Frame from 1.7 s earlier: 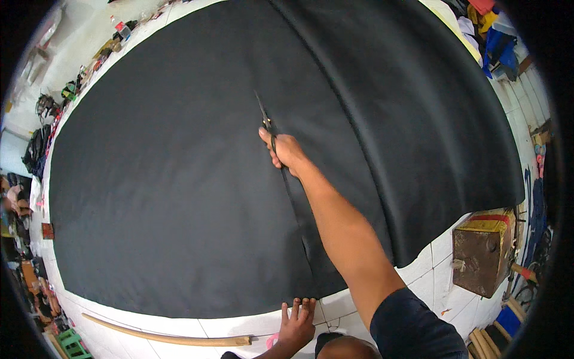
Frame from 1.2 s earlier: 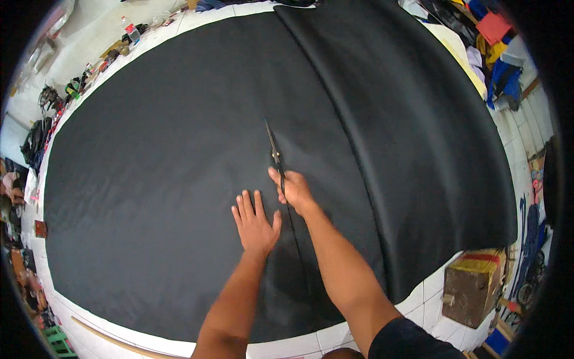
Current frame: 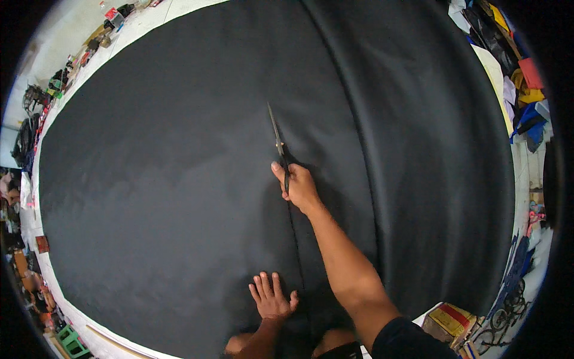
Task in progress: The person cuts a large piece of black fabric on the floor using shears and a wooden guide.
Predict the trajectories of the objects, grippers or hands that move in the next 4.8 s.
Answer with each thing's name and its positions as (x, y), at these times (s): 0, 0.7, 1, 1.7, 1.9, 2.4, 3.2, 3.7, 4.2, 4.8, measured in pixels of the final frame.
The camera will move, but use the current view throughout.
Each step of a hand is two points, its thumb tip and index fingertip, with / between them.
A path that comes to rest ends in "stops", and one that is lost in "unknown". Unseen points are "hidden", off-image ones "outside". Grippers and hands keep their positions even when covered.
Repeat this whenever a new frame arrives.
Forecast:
large black-handled shears: (280, 148) (264, 105) (274, 107) (259, 37) (256, 20) (263, 3) (349, 206) (390, 302) (358, 353) (360, 342)
left hand: (293, 290)/(273, 273) (240, 124)/(221, 110) (248, 125)/(227, 109) (252, 135)/(230, 118) (254, 137)/(232, 122) (257, 137)/(235, 123) (229, 123)/(213, 105) (234, 352)/(229, 345) outside outside
right hand: (272, 160)/(284, 179) (260, 117)/(273, 135) (266, 123)/(279, 139) (251, 44)/(261, 59) (248, 22)/(257, 36) (253, 11)/(260, 23) (339, 224)/(361, 213) (371, 322)/(381, 315) (343, 358)/(349, 357) (340, 354)/(344, 352)

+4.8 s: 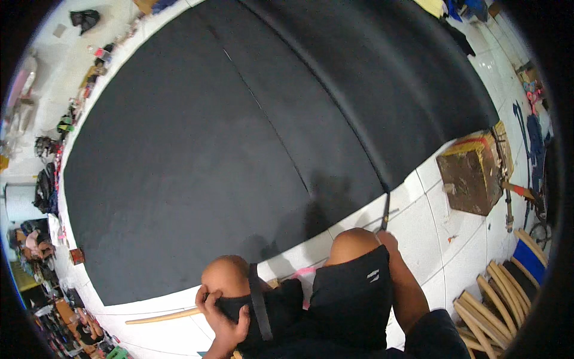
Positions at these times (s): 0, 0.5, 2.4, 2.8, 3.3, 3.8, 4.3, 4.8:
large black-handled shears: (386, 218) (376, 234) hidden hidden hidden hidden hidden (72, 314)
large black fabric sheet: (359, 85) (359, 85) outside outside outside (105, 22) (45, 133) (39, 174)
left hand: (244, 309)/(216, 292) (249, 340)/(225, 322) unknown

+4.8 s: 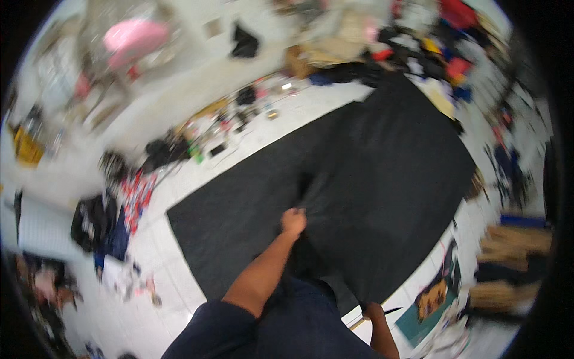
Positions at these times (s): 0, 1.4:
large black fabric sheet: (386, 188) (271, 303)
left hand: (302, 208)/(300, 211) (151, 282)/(152, 284)
right hand: (365, 312)/(368, 308) outside

